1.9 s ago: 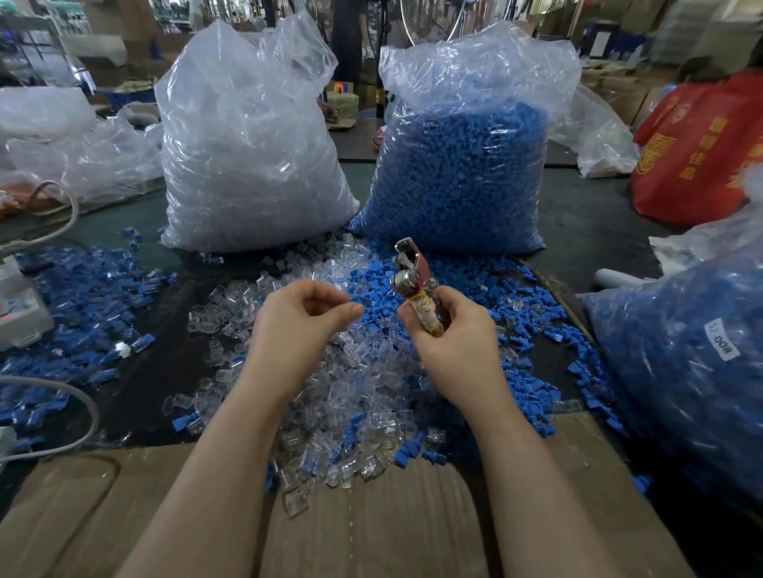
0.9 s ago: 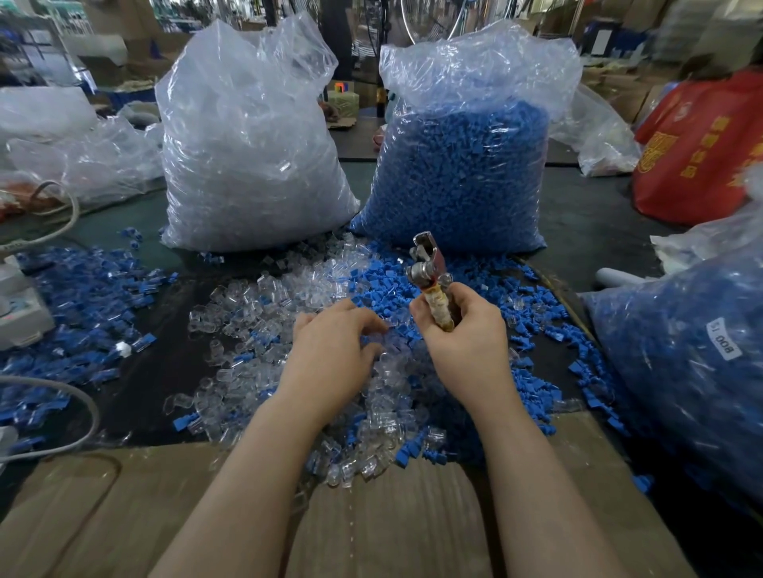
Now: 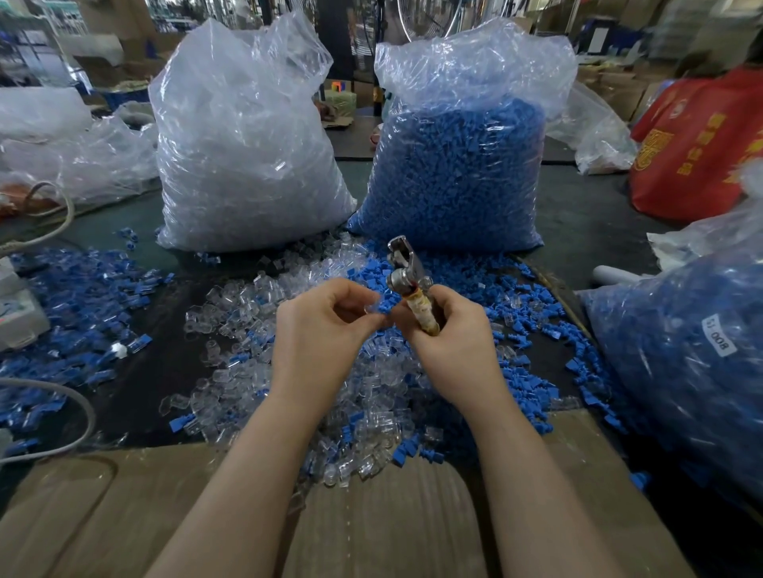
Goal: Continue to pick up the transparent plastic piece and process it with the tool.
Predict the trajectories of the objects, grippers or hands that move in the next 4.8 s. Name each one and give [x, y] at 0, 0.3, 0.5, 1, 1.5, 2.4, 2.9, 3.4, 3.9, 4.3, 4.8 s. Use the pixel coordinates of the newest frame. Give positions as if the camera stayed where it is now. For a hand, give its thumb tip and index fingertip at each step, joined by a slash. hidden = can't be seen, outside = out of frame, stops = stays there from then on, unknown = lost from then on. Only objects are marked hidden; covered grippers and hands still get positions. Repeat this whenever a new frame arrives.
metal pliers with taped handle: [412, 288] [414, 287] [411, 291] [421, 282] [421, 286] [403, 315] [400, 316] stops
small clear plastic piece: [376, 306] [381, 309] [388, 311] [387, 300] [370, 286] [369, 288] [367, 292] [367, 297] stops
left hand: [383, 317]/[380, 299] [385, 316]/[385, 299] [391, 317]/[391, 300] [392, 310]/[388, 290] [378, 301]/[372, 275] [368, 300]/[368, 266] [363, 299]/[352, 257] [362, 303]/[358, 257] [360, 304]/[358, 259] [362, 307]/[360, 268] [359, 307]/[361, 267]
right hand: [390, 309]/[406, 322] [393, 306]/[414, 324] [393, 312]/[410, 327] [397, 303]/[403, 311] [403, 307]/[404, 307] [414, 344]/[405, 331] [409, 349]/[406, 337] [409, 351]/[411, 345] stops

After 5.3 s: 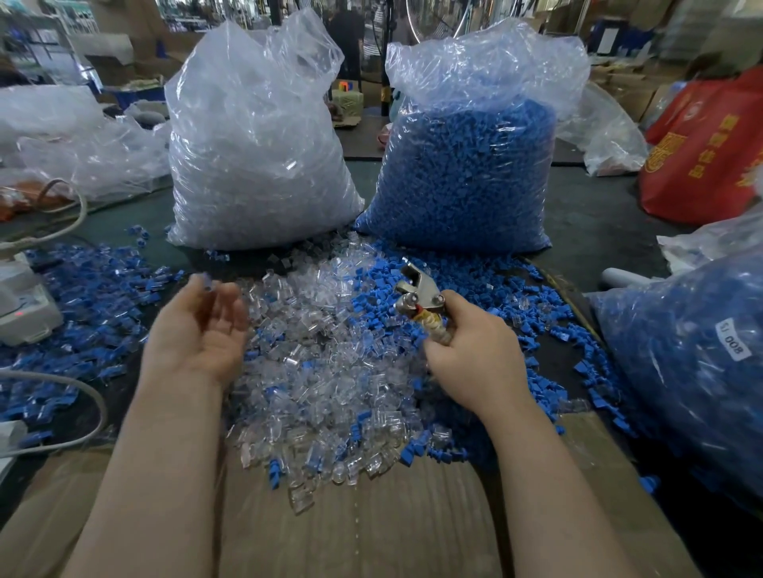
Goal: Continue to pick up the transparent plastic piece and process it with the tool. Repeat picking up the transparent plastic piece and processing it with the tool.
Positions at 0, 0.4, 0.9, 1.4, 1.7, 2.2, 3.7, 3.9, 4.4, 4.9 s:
metal pliers with taped handle: [422, 306] [429, 305] [435, 310] [434, 309] [434, 309] [427, 305] [450, 276] [451, 276] [461, 273] [462, 272]
small clear plastic piece: hidden hidden hidden hidden hidden hidden [380, 295] [381, 298] [397, 297] [400, 293]
left hand: [204, 274]/[213, 281] [138, 324]/[166, 312] [378, 319]/[389, 309] [356, 317]/[350, 314] [365, 328]/[378, 294] [362, 319]/[367, 322] [390, 307]/[394, 288] [405, 310]/[388, 295] [416, 310]/[412, 293] [407, 303]/[407, 286]
right hand: [429, 336]/[431, 329] [437, 331]/[438, 329] [449, 329]/[456, 335] [446, 329]/[457, 337] [446, 328]/[455, 336] [434, 330]/[446, 328] [419, 299]/[424, 296] [413, 299]/[418, 297] [416, 293]/[423, 293] [418, 291]/[423, 290]

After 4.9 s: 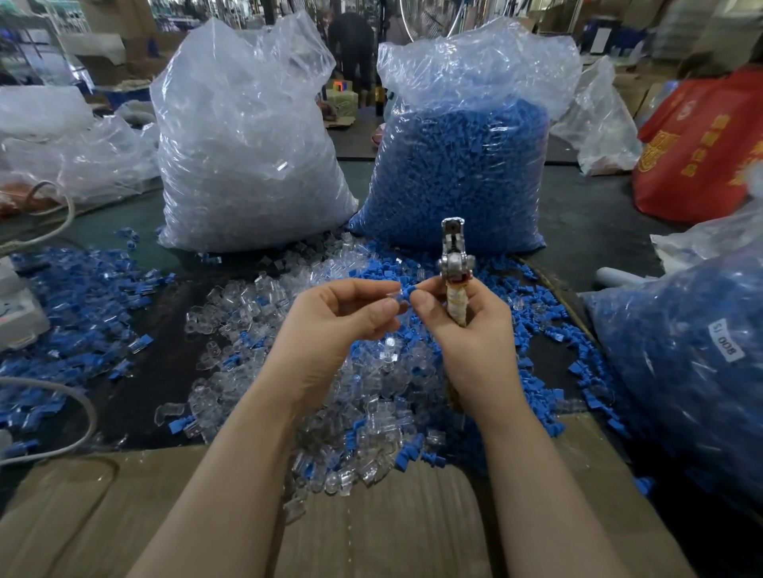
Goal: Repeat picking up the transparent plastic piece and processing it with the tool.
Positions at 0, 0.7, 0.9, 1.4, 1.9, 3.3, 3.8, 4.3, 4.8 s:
metal pliers with taped handle: [455, 274] [441, 280] [439, 280] [431, 284] [422, 301] [411, 315] [433, 300] stops
small clear plastic piece: [393, 297] [396, 294] [396, 294] [391, 295] [374, 283] [385, 291] [192, 285] hidden hidden
left hand: [400, 307]/[400, 289] [399, 309]/[400, 285] [405, 309]/[402, 285] [398, 305]/[399, 282] [380, 295]/[374, 261] [378, 300]/[382, 257] [183, 277]/[191, 281] [170, 287]/[187, 282] [354, 329]/[363, 309]
right hand: [411, 294]/[416, 293] [404, 297]/[410, 294] [404, 298]/[408, 293] [401, 303]/[404, 295] [408, 325]/[407, 317] [421, 345]/[407, 333] [432, 331]/[434, 326] [438, 329]/[443, 328] [437, 330]/[442, 332]

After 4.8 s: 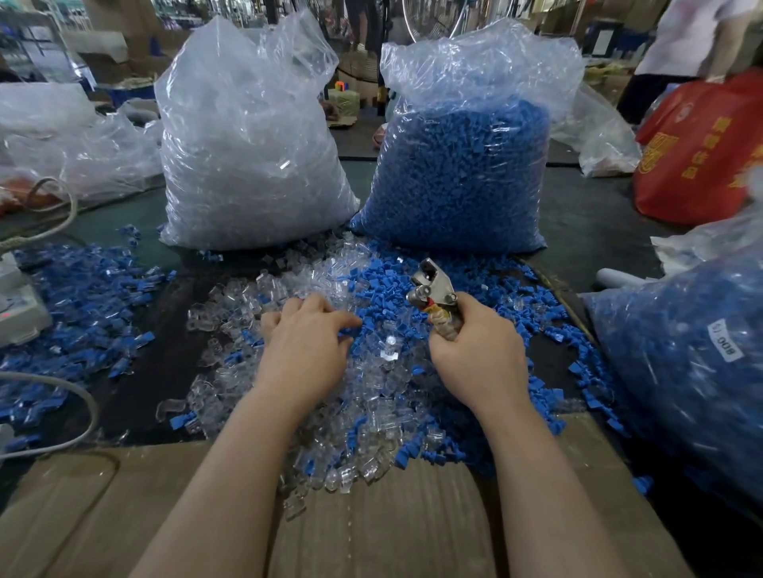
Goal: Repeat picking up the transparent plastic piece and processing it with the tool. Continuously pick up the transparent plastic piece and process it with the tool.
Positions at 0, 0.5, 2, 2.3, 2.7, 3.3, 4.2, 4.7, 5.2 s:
metal pliers with taped handle: [435, 301] [428, 304] [423, 300] [425, 297] [432, 292] [440, 285] [447, 282] [444, 282] [438, 284]
small clear plastic piece: hidden hidden hidden hidden hidden [387, 312] [386, 301] [390, 296] [397, 296]
left hand: [354, 327]/[363, 307] [355, 328]/[360, 332] [378, 359]/[395, 346] [390, 366]/[382, 348] [386, 340]/[379, 342] [384, 313]/[384, 302] [399, 318]/[389, 291] [402, 315]/[393, 283] [407, 309]/[402, 286]
right hand: [437, 329]/[442, 331] [431, 331]/[436, 331] [413, 316]/[413, 308] [412, 314]/[416, 305] [413, 309]/[418, 305] [408, 300]/[417, 304] [410, 296]/[414, 296] stops

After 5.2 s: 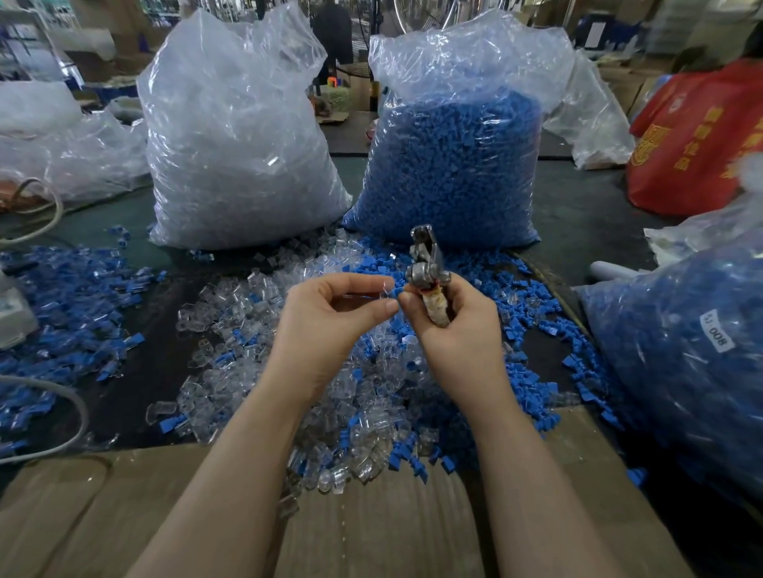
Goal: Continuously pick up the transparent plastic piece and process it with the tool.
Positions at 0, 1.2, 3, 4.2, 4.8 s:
metal pliers with taped handle: [429, 279] [410, 308] [426, 296] [417, 304] [417, 294]
left hand: [398, 304]/[394, 281] [375, 295]/[369, 261] [184, 270]/[190, 270] [358, 334]/[360, 318] [372, 309]/[366, 303]
right hand: [395, 293]/[403, 290] [400, 330]/[397, 317] [423, 322]/[425, 324] [419, 327]/[425, 331] [393, 310]/[399, 307]

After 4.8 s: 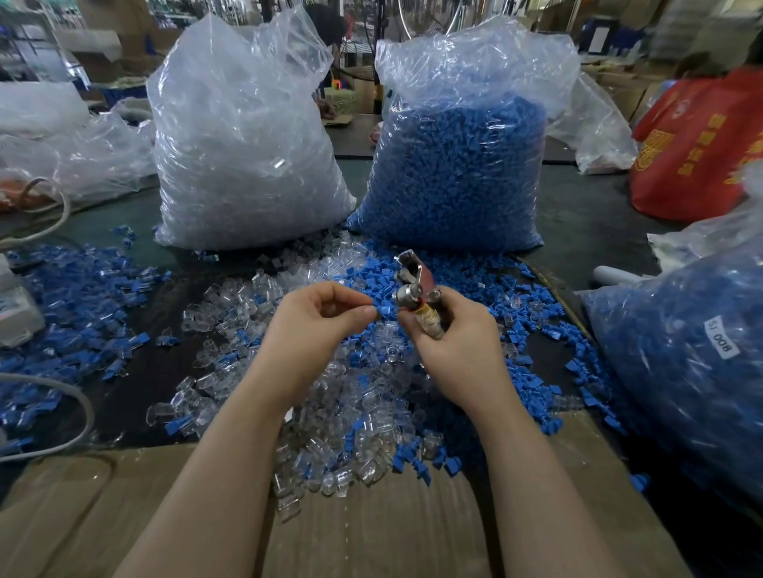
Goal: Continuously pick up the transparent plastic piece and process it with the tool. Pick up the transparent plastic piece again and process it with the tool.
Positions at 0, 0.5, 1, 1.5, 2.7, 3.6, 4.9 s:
metal pliers with taped handle: [421, 298] [419, 296] [433, 288] [436, 286] [434, 286] [432, 288] [414, 316]
left hand: [376, 312]/[370, 306] [386, 316]/[380, 304] [394, 357]/[369, 359] [379, 328]/[377, 331] [396, 316]/[395, 291] [392, 305]/[384, 284] [385, 304]/[379, 272]
right hand: [398, 313]/[403, 311] [393, 310]/[401, 310] [415, 304]/[421, 306] [416, 303]/[418, 304] [404, 302]/[412, 300] [409, 302]/[410, 303] [419, 340]/[410, 329]

